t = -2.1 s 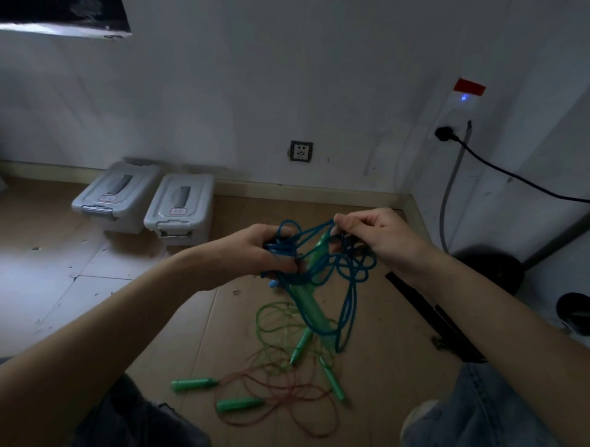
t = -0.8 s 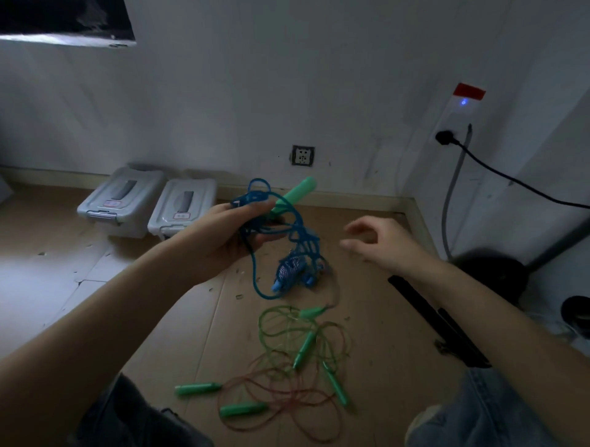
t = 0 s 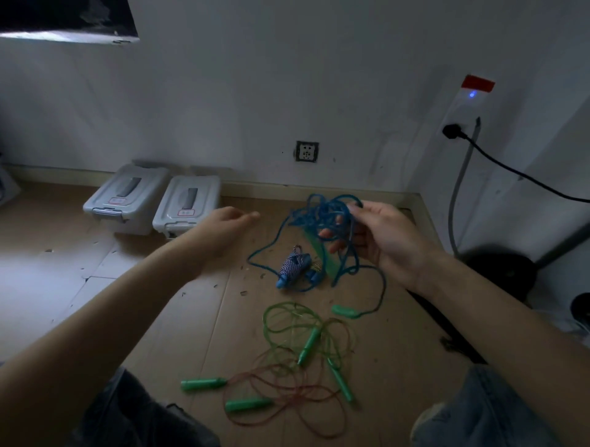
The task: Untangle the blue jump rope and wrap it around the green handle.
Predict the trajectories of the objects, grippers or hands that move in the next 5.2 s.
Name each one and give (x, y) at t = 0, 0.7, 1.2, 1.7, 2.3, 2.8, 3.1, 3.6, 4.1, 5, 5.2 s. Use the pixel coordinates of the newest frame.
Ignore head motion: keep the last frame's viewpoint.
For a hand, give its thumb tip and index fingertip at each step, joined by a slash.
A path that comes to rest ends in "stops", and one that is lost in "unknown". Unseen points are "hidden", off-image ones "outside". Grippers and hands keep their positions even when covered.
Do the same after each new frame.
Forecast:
blue jump rope with green handles: (324, 226) (318, 226) (305, 223) (315, 220) (342, 222) (347, 243) (325, 242) (298, 249) (338, 270) (315, 285) (309, 309)
left hand: (264, 215)/(259, 220) (300, 209)/(326, 206) (286, 199)/(284, 187) (261, 233)/(269, 220) (286, 219)/(282, 215) (293, 251)/(302, 222) (316, 242)/(314, 239) (251, 211)/(242, 210) (336, 301)/(337, 277) (274, 145)/(288, 139) (269, 203)/(282, 207)
right hand: (343, 205)/(330, 219) (329, 227)/(313, 221) (326, 240)/(316, 244) (366, 203)/(365, 200) (390, 185)/(392, 191) (364, 197)/(364, 205) (369, 177)/(324, 202) (340, 241)/(344, 246) (335, 205)/(321, 224) (326, 280)/(322, 296) (337, 264)/(333, 279)

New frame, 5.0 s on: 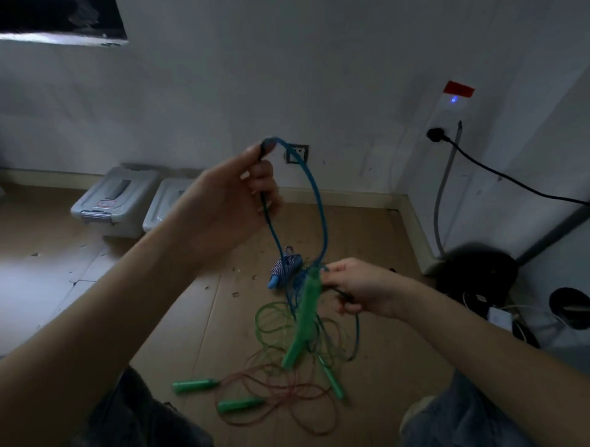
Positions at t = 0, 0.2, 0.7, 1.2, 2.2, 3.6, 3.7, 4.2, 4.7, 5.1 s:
blue jump rope with green handles: (304, 281) (299, 306) (307, 228) (278, 223) (310, 260) (282, 297) (288, 297) (329, 273) (329, 234) (316, 246)
left hand: (263, 147)/(276, 141) (260, 203)/(272, 207) (288, 236)/(296, 241) (235, 213)/(240, 222) (305, 240)/(314, 226) (268, 167)/(280, 184) (239, 153)/(247, 169) (318, 258)/(318, 223) (260, 193)/(260, 207) (306, 255)/(313, 228)
right hand: (315, 278)/(311, 293) (326, 263)/(322, 277) (362, 194)/(349, 210) (412, 207)/(413, 211) (309, 243)/(312, 244) (313, 249)/(315, 260) (343, 257)/(348, 265) (308, 234)/(298, 229) (367, 209)/(362, 229) (317, 205)/(312, 234)

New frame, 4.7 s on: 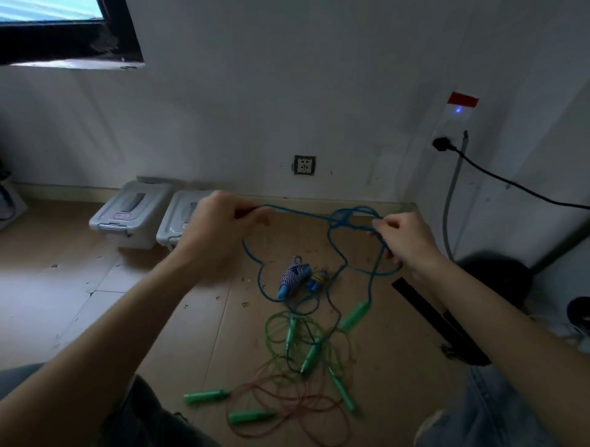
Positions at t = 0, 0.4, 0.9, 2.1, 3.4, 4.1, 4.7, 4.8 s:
blue jump rope with green handles: (336, 244) (324, 257) (252, 248) (313, 274) (330, 287) (274, 279) (319, 320) (315, 320)
left hand: (269, 205)/(269, 219) (314, 265)/(321, 238) (242, 193)/(247, 206) (308, 238)/(315, 240) (291, 266)/(278, 238) (224, 222)/(235, 230) (287, 282)/(286, 288) (261, 309)/(250, 314)
right hand: (373, 219)/(369, 239) (324, 217)/(320, 244) (343, 260)/(344, 268) (319, 253)/(327, 262) (328, 230)/(326, 246) (374, 208)/(370, 218) (368, 195)/(359, 205) (386, 193)/(377, 207)

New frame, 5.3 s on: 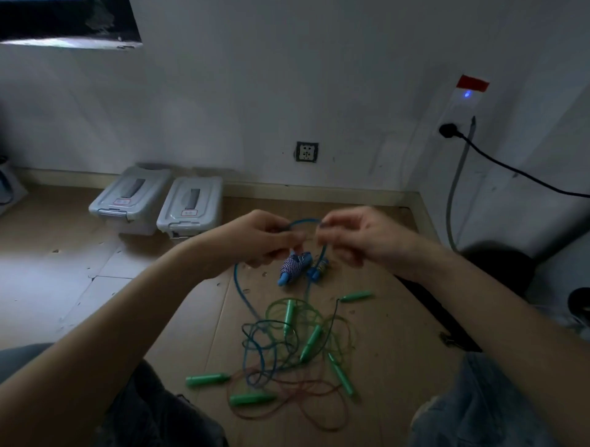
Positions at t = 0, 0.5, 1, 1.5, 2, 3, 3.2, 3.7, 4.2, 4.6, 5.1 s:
blue jump rope with green handles: (272, 318) (272, 314) (299, 291) (296, 320) (269, 310) (265, 322) (262, 327) (286, 385) (289, 394) (288, 398) (292, 384)
left hand: (305, 236)/(301, 255) (315, 241)/(317, 255) (292, 275)/(283, 303) (311, 232)/(299, 260) (314, 212)/(302, 239) (253, 269)/(244, 276) (315, 242)/(303, 255) (270, 208)/(265, 229) (315, 300)/(312, 317) (306, 350)/(294, 356) (265, 383)/(253, 380)
right hand: (314, 237)/(312, 242) (308, 270)/(300, 266) (386, 158)/(376, 179) (343, 203)/(338, 213) (312, 250)/(306, 253) (350, 222)/(347, 227) (308, 289)/(292, 247) (338, 254)/(336, 269) (332, 301)/(327, 264) (301, 362)/(308, 366) (308, 336)/(299, 342)

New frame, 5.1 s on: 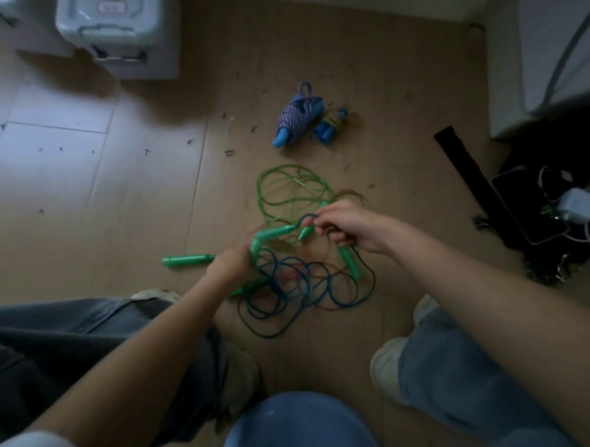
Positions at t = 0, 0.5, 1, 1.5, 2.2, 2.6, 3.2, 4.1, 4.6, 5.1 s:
blue jump rope with green handles: (290, 272) (306, 198) (374, 102) (325, 80) (327, 167) (361, 161) (394, 109) (381, 122) (367, 290) (477, 39)
left hand: (258, 266)/(245, 260) outside outside unknown
right hand: (314, 222)/(302, 229) (330, 28)/(319, 47) (432, 68)/(454, 84) (357, 106)/(401, 148) (370, 173)/(328, 48) (361, 148)/(327, 109) (475, 9)/(438, 42) (437, 84)/(426, 114) (406, 312)/(405, 294) outside/(523, 110)

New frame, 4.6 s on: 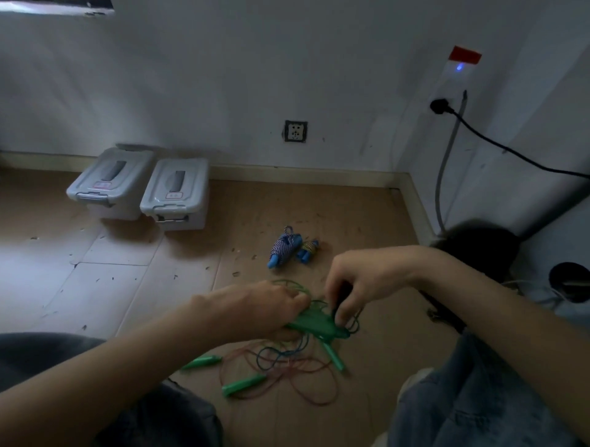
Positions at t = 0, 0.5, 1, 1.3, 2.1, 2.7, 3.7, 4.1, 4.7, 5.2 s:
blue jump rope with green handles: (315, 324) (313, 226) (306, 298) (323, 274) (259, 232) (319, 244) (326, 295) (290, 207) (337, 280) (296, 236)
left hand: (306, 330)/(308, 306) (302, 232)/(298, 235) (277, 285)/(277, 277) (301, 285)/(307, 260) (250, 235)/(254, 217) (309, 257)/(322, 216) (305, 294)/(317, 276) (280, 221)/(271, 209) (325, 288)/(330, 272) (292, 242)/(276, 226)
right hand: (328, 324)/(331, 320) (312, 206)/(326, 240) (307, 244)/(321, 261) (317, 258)/(333, 269) (290, 248)/(310, 268) (317, 256)/(340, 271) (317, 222)/(332, 247) (302, 237)/(320, 266) (312, 224)/(338, 247) (292, 273)/(311, 288)

